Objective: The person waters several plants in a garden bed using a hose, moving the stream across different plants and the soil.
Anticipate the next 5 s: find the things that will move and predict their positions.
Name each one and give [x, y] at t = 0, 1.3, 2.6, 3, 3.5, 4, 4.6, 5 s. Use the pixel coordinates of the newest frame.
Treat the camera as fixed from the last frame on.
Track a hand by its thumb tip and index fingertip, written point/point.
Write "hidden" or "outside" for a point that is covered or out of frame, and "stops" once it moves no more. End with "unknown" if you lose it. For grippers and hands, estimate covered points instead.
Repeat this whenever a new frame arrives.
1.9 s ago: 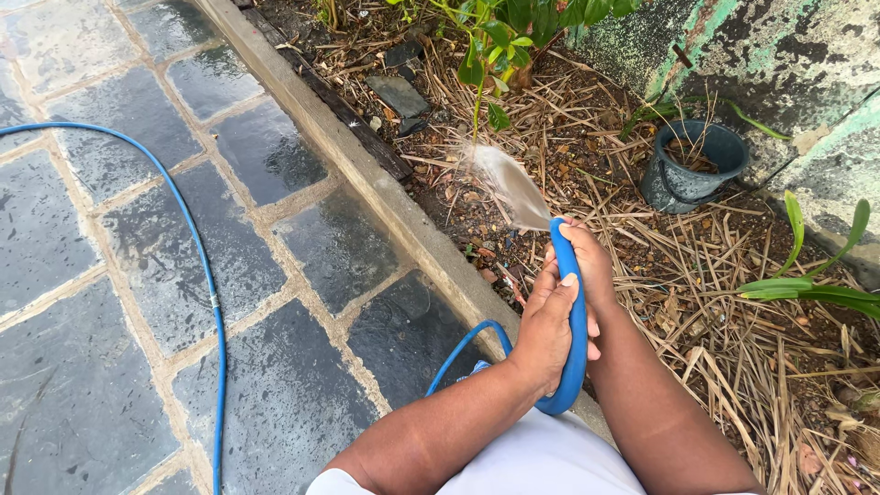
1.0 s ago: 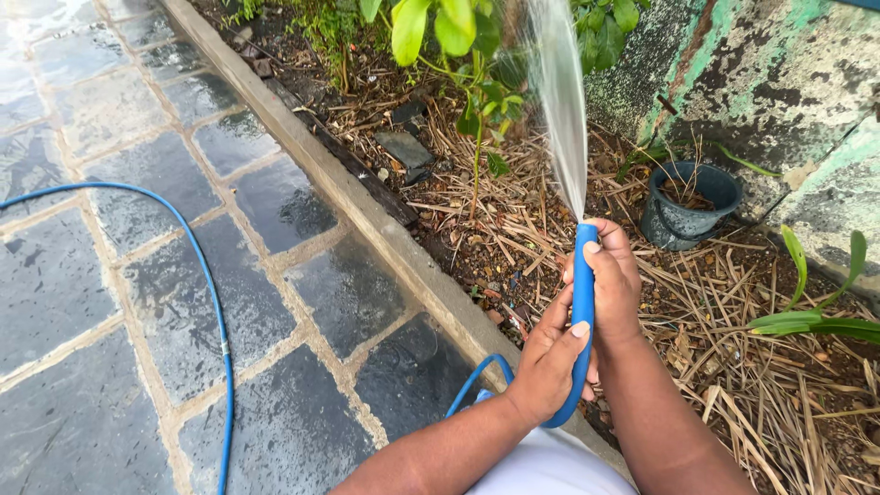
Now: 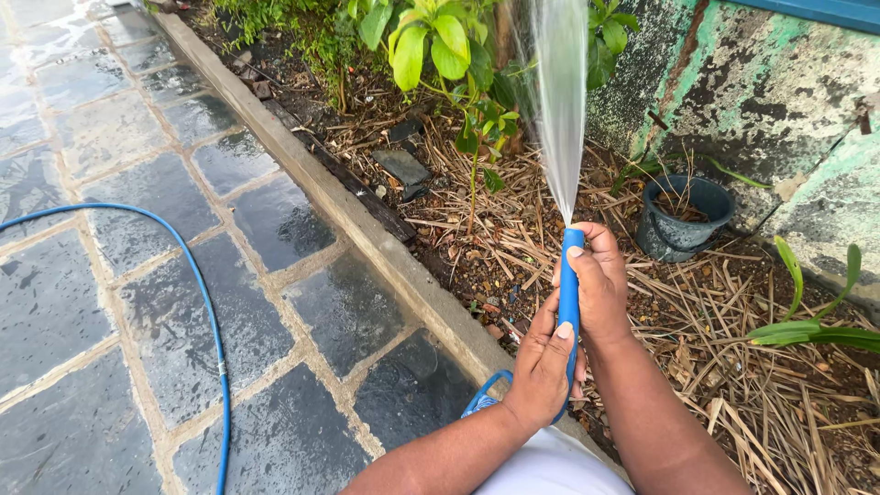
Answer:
blue garden hose: [569, 292] [562, 268] [553, 280] [554, 284] [549, 282] [552, 293] [539, 303] [535, 319]
left hand: [568, 324]/[568, 284] [562, 302]/[561, 268] [551, 304]/[557, 282] [554, 307]/[556, 283] [546, 300]/[563, 289] [541, 269]/[563, 292] [528, 295]/[548, 314] [529, 322]/[547, 340]
right hand: [575, 249]/[572, 230] [566, 229]/[565, 209] [552, 236]/[552, 222] [553, 238]/[553, 222] [547, 238]/[548, 222] [549, 234]/[551, 217] [535, 259]/[534, 242] [531, 288]/[528, 277]

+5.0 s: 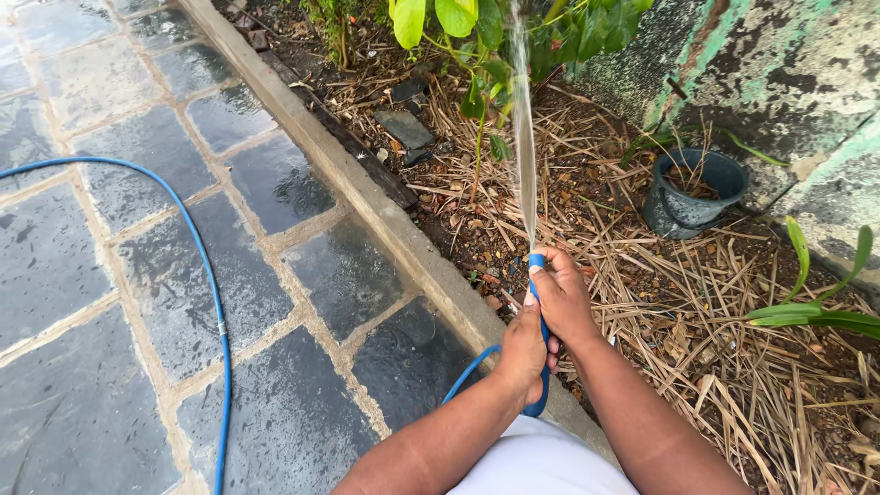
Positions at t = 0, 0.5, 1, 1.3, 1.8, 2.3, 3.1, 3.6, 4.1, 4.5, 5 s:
blue garden hose: [538, 300] [541, 291] [538, 278] [539, 283] [545, 295] [543, 295] [560, 302] [508, 293] [499, 288] [522, 287] [541, 283]
left hand: [531, 302]/[549, 321] [534, 291]/[555, 313] [531, 285]/[548, 306] [533, 290]/[552, 306] [538, 302]/[556, 321] [538, 303]/[556, 317] [553, 308]/[570, 332] [501, 297]/[526, 318] [494, 297]/[516, 312] [517, 292]/[538, 315] [536, 292]/[555, 310]
right hand: [535, 268]/[533, 256] [540, 260]/[539, 248] [538, 252]/[538, 237] [537, 257]/[537, 243] [544, 270]/[543, 259] [544, 272]/[544, 259] [561, 277]/[561, 265] [505, 268]/[505, 256] [494, 266]/[493, 252] [521, 263]/[519, 251] [543, 261]/[544, 244]

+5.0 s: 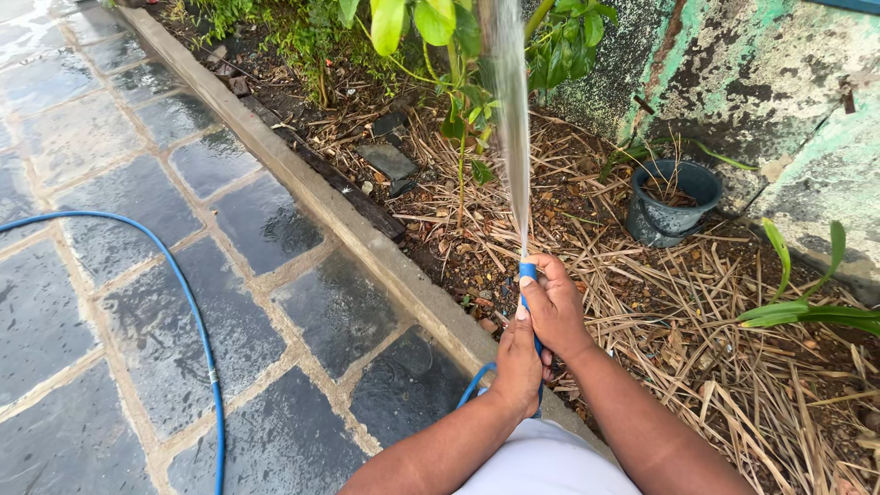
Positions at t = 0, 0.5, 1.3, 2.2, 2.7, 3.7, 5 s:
blue garden hose: [525, 302] [523, 304] [527, 311] [521, 316] [521, 320] [524, 328] [482, 348]
left hand: [522, 312]/[541, 329] [519, 308]/[541, 327] [522, 316]/[544, 333] [516, 320]/[536, 343] [514, 323]/[537, 347] [520, 333]/[541, 356] [471, 340]/[498, 356]
right hand: [525, 281]/[525, 264] [521, 279]/[520, 266] [527, 287]/[526, 272] [517, 292]/[515, 283] [517, 295]/[515, 289] [521, 306]/[518, 298] [467, 313]/[465, 298]

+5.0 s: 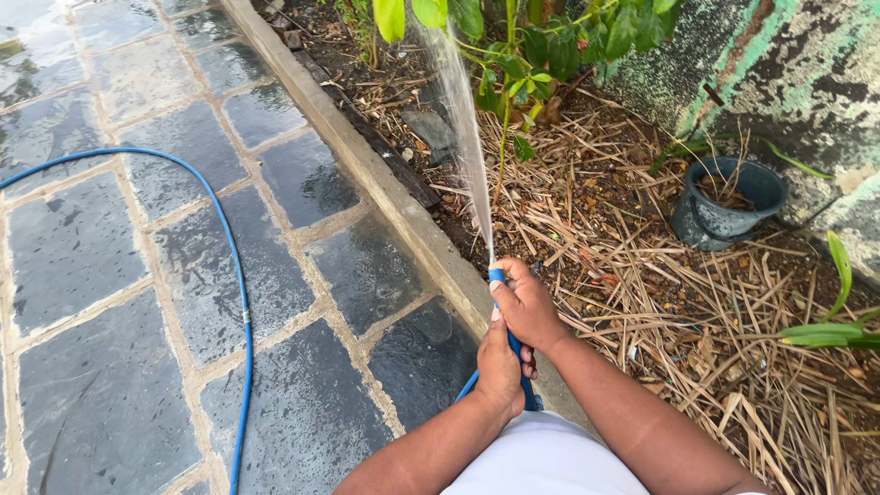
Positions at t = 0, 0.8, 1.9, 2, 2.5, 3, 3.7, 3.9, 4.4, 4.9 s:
blue garden hose: [505, 322] [532, 318] [518, 308] [520, 308] [532, 312] [538, 316] [539, 320] [535, 317] stops
left hand: [495, 313]/[520, 332] [525, 312]/[543, 335] [509, 302]/[534, 316] [510, 303]/[536, 315] [522, 303]/[544, 324] [531, 304]/[550, 333] [534, 311]/[550, 342] [527, 308]/[545, 336] [519, 307]/[539, 329] [523, 311]/[540, 332]
right hand: [495, 286]/[494, 270] [529, 286]/[530, 274] [513, 274]/[516, 256] [515, 274]/[517, 257] [532, 276]/[535, 260] [539, 280]/[542, 267] [542, 287]/[547, 275] [536, 283]/[539, 270] stops

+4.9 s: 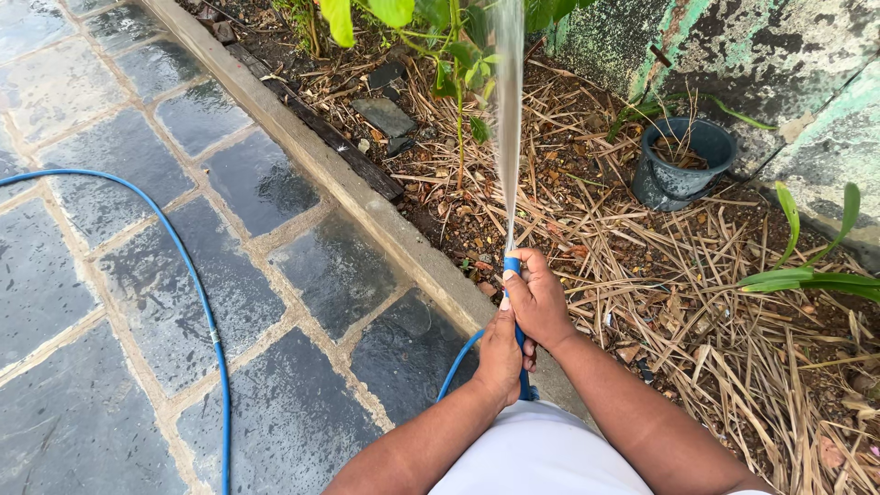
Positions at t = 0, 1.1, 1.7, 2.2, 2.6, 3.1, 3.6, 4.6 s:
blue garden hose: [513, 308] [511, 309] [507, 293] [508, 290] [511, 280] [511, 292] [509, 293] [523, 336]
left hand: [505, 304]/[524, 322] [502, 304]/[523, 320] [500, 292]/[521, 308] [499, 288]/[522, 308] [507, 287]/[529, 312] [506, 298]/[526, 316] [504, 298]/[524, 317] [518, 331]/[532, 364]
right hand: [508, 275]/[510, 259] [507, 275]/[509, 258] [503, 258]/[505, 241] [502, 256]/[502, 242] [509, 253]/[510, 240] [509, 266]/[509, 254] [506, 266]/[508, 254] [524, 303]/[526, 291]

